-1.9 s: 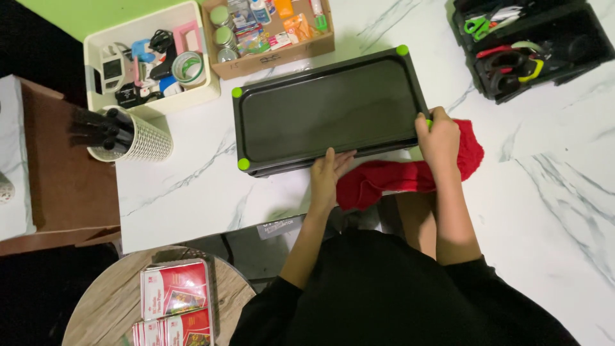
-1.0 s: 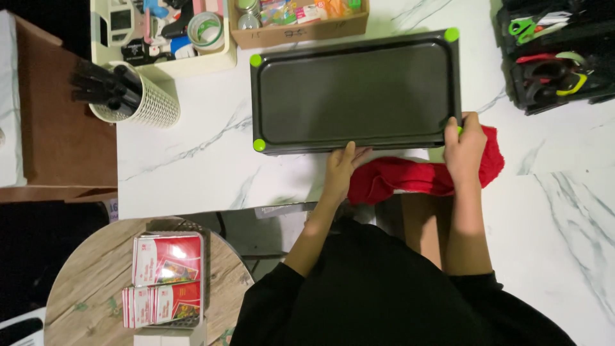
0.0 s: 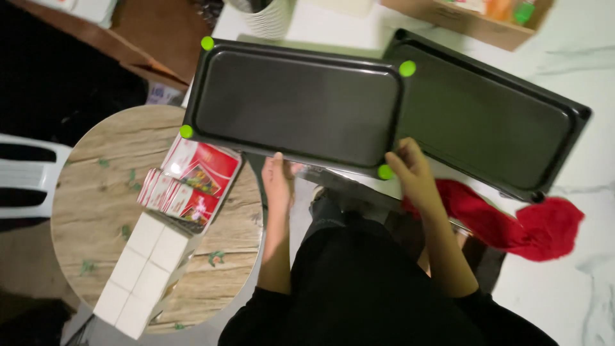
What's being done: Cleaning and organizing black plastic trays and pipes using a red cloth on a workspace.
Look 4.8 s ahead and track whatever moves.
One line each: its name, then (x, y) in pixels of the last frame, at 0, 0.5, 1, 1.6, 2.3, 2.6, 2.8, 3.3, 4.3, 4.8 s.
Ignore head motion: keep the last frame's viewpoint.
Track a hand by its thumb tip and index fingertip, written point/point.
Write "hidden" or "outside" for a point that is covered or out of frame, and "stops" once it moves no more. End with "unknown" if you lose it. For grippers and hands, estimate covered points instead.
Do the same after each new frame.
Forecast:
black tray with green corner caps: (299, 107) (261, 101) (264, 92) (261, 103) stops
red cloth: (495, 221) (495, 221) (495, 221) (495, 221) (467, 243) (469, 249) (461, 249) (438, 177) (406, 156) (423, 155)
left hand: (278, 154)/(284, 162) (242, 137)/(248, 142) (244, 124)/(258, 139) (272, 129)/(272, 146) (436, 236)/(437, 232) (486, 256)/(485, 251) (492, 244)/(494, 240) (394, 126)/(400, 123) (361, 109)/(361, 87) (362, 105)/(361, 86)
right hand: (389, 156)/(396, 153) (328, 145)/(331, 145) (326, 139)/(330, 141) (343, 153)/(347, 151) (504, 252)/(516, 245) (516, 259)/(542, 251) (547, 261)/(555, 255) (486, 148)/(497, 135) (388, 69)/(404, 38) (384, 76)/(407, 49)

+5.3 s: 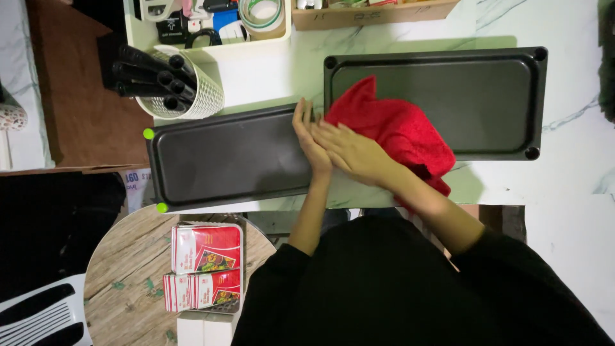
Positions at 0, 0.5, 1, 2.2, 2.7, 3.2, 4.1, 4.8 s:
red cloth: (394, 135) (391, 134) (405, 135) (410, 133) (395, 125) (442, 128) (421, 135) (445, 127)
left hand: (301, 125)/(302, 101) (308, 137)/(317, 98) (313, 127)/(317, 102) (329, 119)/(330, 95) (335, 123)/(328, 95) (334, 126)/(328, 95) (348, 121)/(332, 96) (434, 97)/(426, 59)
right hand: (329, 157)/(316, 128) (335, 137)/(321, 111) (354, 166)/(341, 137) (347, 149)/(339, 139) (343, 82)/(344, 76) (428, 81)/(429, 73) (380, 160)/(365, 143) (406, 90)/(410, 54)

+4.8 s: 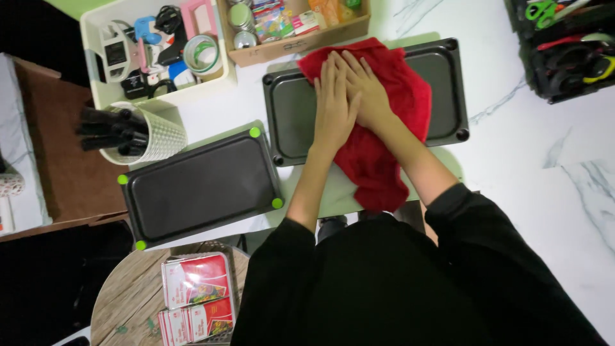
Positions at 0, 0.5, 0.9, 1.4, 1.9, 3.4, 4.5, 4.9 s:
red cloth: (377, 120) (424, 123) (422, 122) (437, 120) (440, 136) (390, 128) (419, 114) (415, 118)
left hand: (359, 95)/(341, 63) (367, 86)/(348, 59) (375, 87)/(354, 58) (428, 115)/(411, 82) (424, 112)/(404, 83) (346, 124)/(335, 96) (361, 118)/(338, 95) (362, 117)/(338, 93)
right hand: (336, 93)/(330, 60) (427, 59)/(456, 24) (393, 91)/(411, 47) (434, 66)/(463, 17) (444, 148)/(474, 108) (348, 134)/(330, 109) (407, 91)/(446, 63) (385, 118)/(415, 77)

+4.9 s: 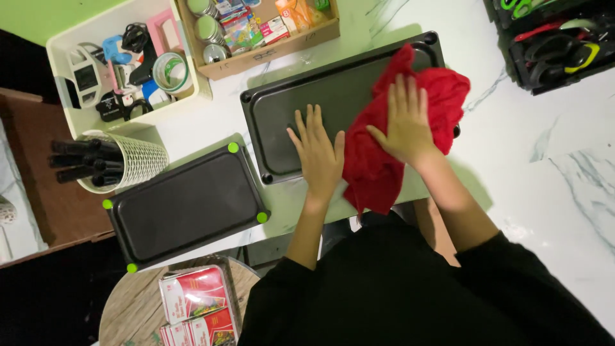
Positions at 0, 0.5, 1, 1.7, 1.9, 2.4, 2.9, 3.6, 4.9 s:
red cloth: (399, 125) (383, 131) (407, 142) (421, 144) (428, 155) (423, 157) stops
left hand: (342, 131)/(315, 109) (343, 136)/(319, 109) (342, 138)/(325, 113) (349, 144)/(339, 124) (375, 158)/(373, 138) (358, 172)/(358, 162) (332, 178)/(325, 168) (330, 177)/(324, 168) (308, 173)/(257, 167)
right hand: (368, 127)/(394, 84) (346, 156)/(331, 137) (425, 145)/(436, 132) (472, 135)/(482, 130) (472, 165)/(484, 150) (421, 144)/(424, 122) (447, 112)/(456, 99) (451, 110)/(461, 97) (451, 94)/(462, 98)

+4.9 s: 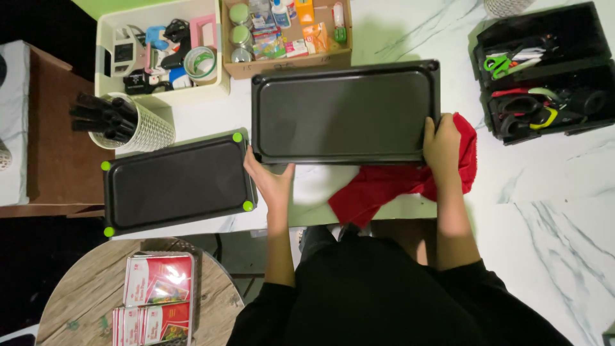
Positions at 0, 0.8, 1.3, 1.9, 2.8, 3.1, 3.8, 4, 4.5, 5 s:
black plastic tray: (345, 113) (226, 167) (178, 178) (176, 174) (178, 174) (182, 179) stops
black plastic tray: hidden (363, 113) (363, 113) (363, 113) (363, 113) (363, 113) (363, 113) (363, 113) (392, 120) (389, 120)
red cloth: (404, 181) (404, 181) (404, 181) (404, 181) (404, 181) (404, 181) (438, 177) (448, 164) (377, 164) (347, 137)
left hand: (294, 163)/(249, 146) (178, 229)/(139, 240) (123, 242)/(85, 250) (107, 239)/(74, 241) (136, 231)/(119, 217) (204, 205)/(202, 197) (315, 176)/(304, 149) (316, 169)/(304, 151) (298, 163)/(296, 150) (291, 160)/(294, 150)
right hand: (429, 118)/(438, 124) (295, 152)/(296, 143) (238, 173)/(238, 164) (236, 168)/(233, 160) (238, 175)/(235, 162) (251, 183)/(247, 171) (393, 190)/(399, 179) (450, 171)/(443, 156) (343, 184)/(330, 154) (287, 109)/(277, 87)

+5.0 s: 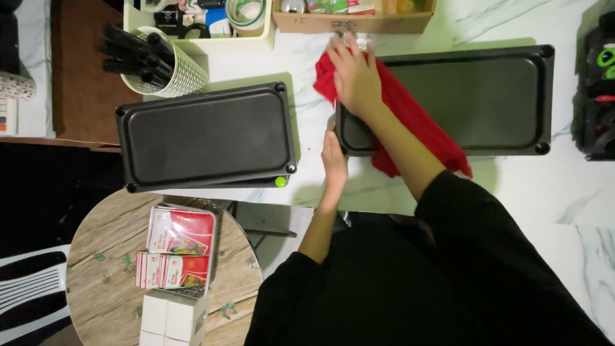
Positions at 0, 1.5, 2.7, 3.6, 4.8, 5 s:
red cloth: (394, 115) (393, 125) (399, 108) (436, 104) (452, 132) (467, 125)
left hand: (328, 133)/(333, 122) (331, 134)/(333, 122) (361, 122)/(342, 95) (369, 96)/(353, 72) (353, 98)/(359, 83) (348, 97)/(362, 83)
right hand: (335, 74)/(328, 47) (335, 126)/(329, 116) (363, 72)/(358, 43) (397, 97)/(418, 67) (440, 140)/(438, 127) (445, 125)/(444, 101)

